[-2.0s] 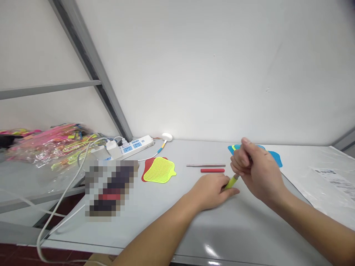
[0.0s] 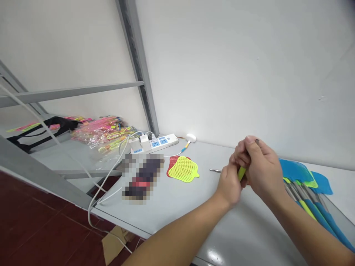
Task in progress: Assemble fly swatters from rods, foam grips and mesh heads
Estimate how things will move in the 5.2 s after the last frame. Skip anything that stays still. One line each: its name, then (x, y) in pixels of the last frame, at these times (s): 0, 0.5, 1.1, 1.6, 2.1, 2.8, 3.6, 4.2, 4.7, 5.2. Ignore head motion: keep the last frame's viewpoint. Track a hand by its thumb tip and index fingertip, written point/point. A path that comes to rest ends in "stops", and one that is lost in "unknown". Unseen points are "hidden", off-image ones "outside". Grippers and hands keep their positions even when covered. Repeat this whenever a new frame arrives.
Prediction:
telescopic metal rod with lime-green grip: (245, 166) (201, 180) (185, 190) (227, 217) (231, 214) (229, 211) (225, 211) (226, 214) (256, 233) outside
lime-green mesh swatter head: (183, 169) (183, 169) (188, 164) (263, 177) (265, 178) (263, 175) (260, 175) (256, 177) (312, 206) outside
left hand: (238, 158)/(242, 176) (203, 181)/(209, 183) (186, 192)/(192, 197) (231, 222)/(237, 222) (232, 221)/(237, 214) (229, 217)/(232, 216) (228, 217)/(233, 218) (229, 220)/(228, 235) (267, 244)/(259, 259) outside
right hand: (246, 139)/(239, 153) (195, 175)/(195, 162) (186, 173)/(195, 147) (283, 173)/(253, 163) (273, 183)/(259, 164) (264, 181)/(255, 187) (250, 186)/(256, 204) (246, 190)/(252, 212) (267, 226)/(273, 255) outside

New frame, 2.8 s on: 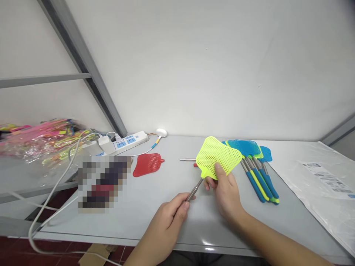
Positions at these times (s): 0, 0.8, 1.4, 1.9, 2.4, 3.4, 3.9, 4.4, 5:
telescopic metal rod with lime-green grip: (190, 197) (187, 197) (184, 200) (202, 210) (240, 241) (225, 201) (336, 232) (348, 252) (332, 252)
lime-green mesh swatter head: (217, 158) (214, 159) (211, 161) (245, 176) (316, 207) hidden hidden hidden hidden
left hand: (189, 202)/(195, 200) (187, 203)/(194, 202) (185, 205)/(186, 218) (207, 216)/(205, 231) (233, 255)/outside (154, 225)/(144, 233) (201, 220)/(191, 223) (177, 194)/(170, 204) (124, 196)/(126, 208)
right hand: (216, 163)/(211, 170) (204, 170)/(210, 185) (200, 174)/(206, 192) (210, 201)/(216, 223) (252, 222)/(253, 237) (324, 175)/(333, 215) (272, 195)/(279, 233) outside (333, 220)/(353, 261)

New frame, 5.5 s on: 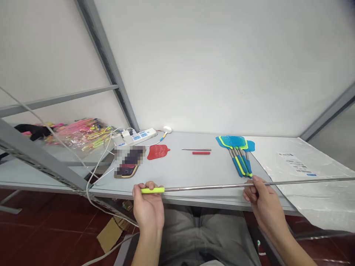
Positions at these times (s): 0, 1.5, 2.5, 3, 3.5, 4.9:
telescopic metal rod with lime-green grip: (244, 185) (213, 184) (190, 178) (198, 173) (239, 161) (240, 157)
lime-green mesh swatter head: hidden (330, 176) (252, 170) (248, 170) (264, 118) (230, 139)
left hand: (138, 183)/(143, 189) (131, 189)/(135, 190) (146, 177)/(152, 180) (178, 168)/(180, 172) (233, 163)/(234, 185) (187, 137)/(181, 143)
right hand: (253, 176)/(256, 190) (281, 173)/(279, 188) (274, 171)/(259, 175) (257, 174)/(252, 180) (234, 159)/(228, 160) (235, 151)/(235, 147)

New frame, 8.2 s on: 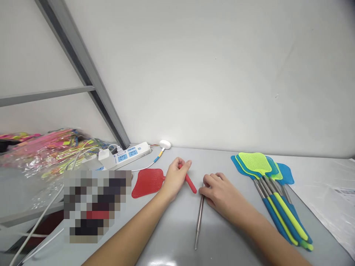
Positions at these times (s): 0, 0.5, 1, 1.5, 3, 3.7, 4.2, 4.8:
red foam grip: (189, 182) (193, 174) (199, 185) (201, 189) (213, 180) (208, 183) (204, 183) (198, 185)
telescopic metal rod: (199, 216) (223, 182) (236, 180) (226, 180) (202, 156) (197, 165) (195, 166) (182, 170)
left hand: (190, 159)/(184, 169) (200, 171)/(192, 177) (202, 184)/(199, 189) (208, 189)/(205, 192) (202, 140)/(206, 154) (196, 153)/(200, 165) (196, 155)/(200, 167) (174, 159)/(181, 165)
right hand: (208, 191)/(204, 196) (207, 190)/(203, 192) (215, 182)/(211, 184) (206, 185)/(203, 188) (208, 185)/(203, 191) (203, 188)/(204, 199) (203, 187)/(201, 197) (198, 189)/(207, 198)

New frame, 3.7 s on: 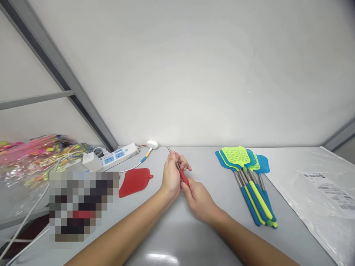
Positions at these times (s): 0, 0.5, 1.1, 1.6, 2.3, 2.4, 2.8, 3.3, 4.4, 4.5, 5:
red foam grip: (184, 178) (183, 178) (180, 180) (178, 178) (204, 168) (201, 169) (194, 171) (207, 166) (208, 168) (210, 168) (207, 169)
telescopic metal rod: (176, 163) (176, 164) (165, 169) (165, 166) (190, 174) (186, 177) (177, 181) (190, 175) (193, 178) (195, 179) (191, 175)
red mesh swatter head: (135, 181) (135, 181) (135, 181) (135, 181) (135, 181) (135, 181) (136, 187) (168, 202) (165, 205) (167, 205) (161, 197)
left hand: (174, 151)/(179, 163) (176, 154)/(180, 164) (158, 159)/(165, 164) (161, 157)/(167, 164) (168, 157)/(160, 168) (157, 152)/(149, 161) (152, 179)/(150, 174) (182, 188)/(180, 185) (182, 189)/(180, 190) (185, 190)/(182, 191) (187, 177)/(183, 180)
right hand: (183, 184)/(185, 194) (183, 183)/(182, 192) (179, 185)/(188, 193) (181, 185)/(192, 194) (208, 159)/(211, 171) (206, 160)/(210, 172) (202, 160)/(204, 171) (215, 156)/(216, 165) (215, 157)/(215, 166) (216, 157)/(215, 168) (212, 159)/(212, 171)

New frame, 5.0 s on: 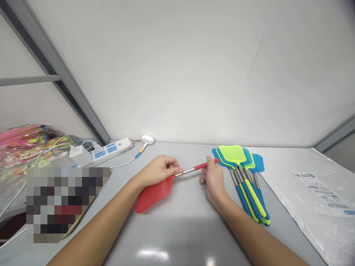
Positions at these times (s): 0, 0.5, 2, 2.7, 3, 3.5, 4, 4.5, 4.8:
red foam grip: (203, 166) (204, 158) (197, 178) (196, 176) (196, 180) (192, 173) (189, 187) (199, 202) (203, 208)
telescopic metal rod: (186, 171) (187, 155) (181, 171) (181, 169) (178, 170) (182, 162) (172, 163) (180, 170) (181, 173)
red mesh swatter head: (155, 194) (161, 153) (152, 160) (149, 157) (147, 158) (158, 137) (146, 132) (154, 136) (149, 132)
left hand: (183, 173)/(179, 177) (155, 141)/(161, 145) (151, 143)/(158, 140) (143, 139)/(157, 137) (135, 133)/(152, 132) (174, 153)/(182, 155) (161, 143)/(169, 150) (168, 147)/(175, 154) (168, 147)/(174, 153)
right hand: (208, 156)/(208, 168) (214, 151)/(209, 163) (188, 175)/(193, 184) (189, 172)/(196, 184) (186, 175)/(194, 185) (186, 169)/(190, 181) (182, 169)/(182, 187) (182, 168)/(179, 183) (182, 170)/(178, 179)

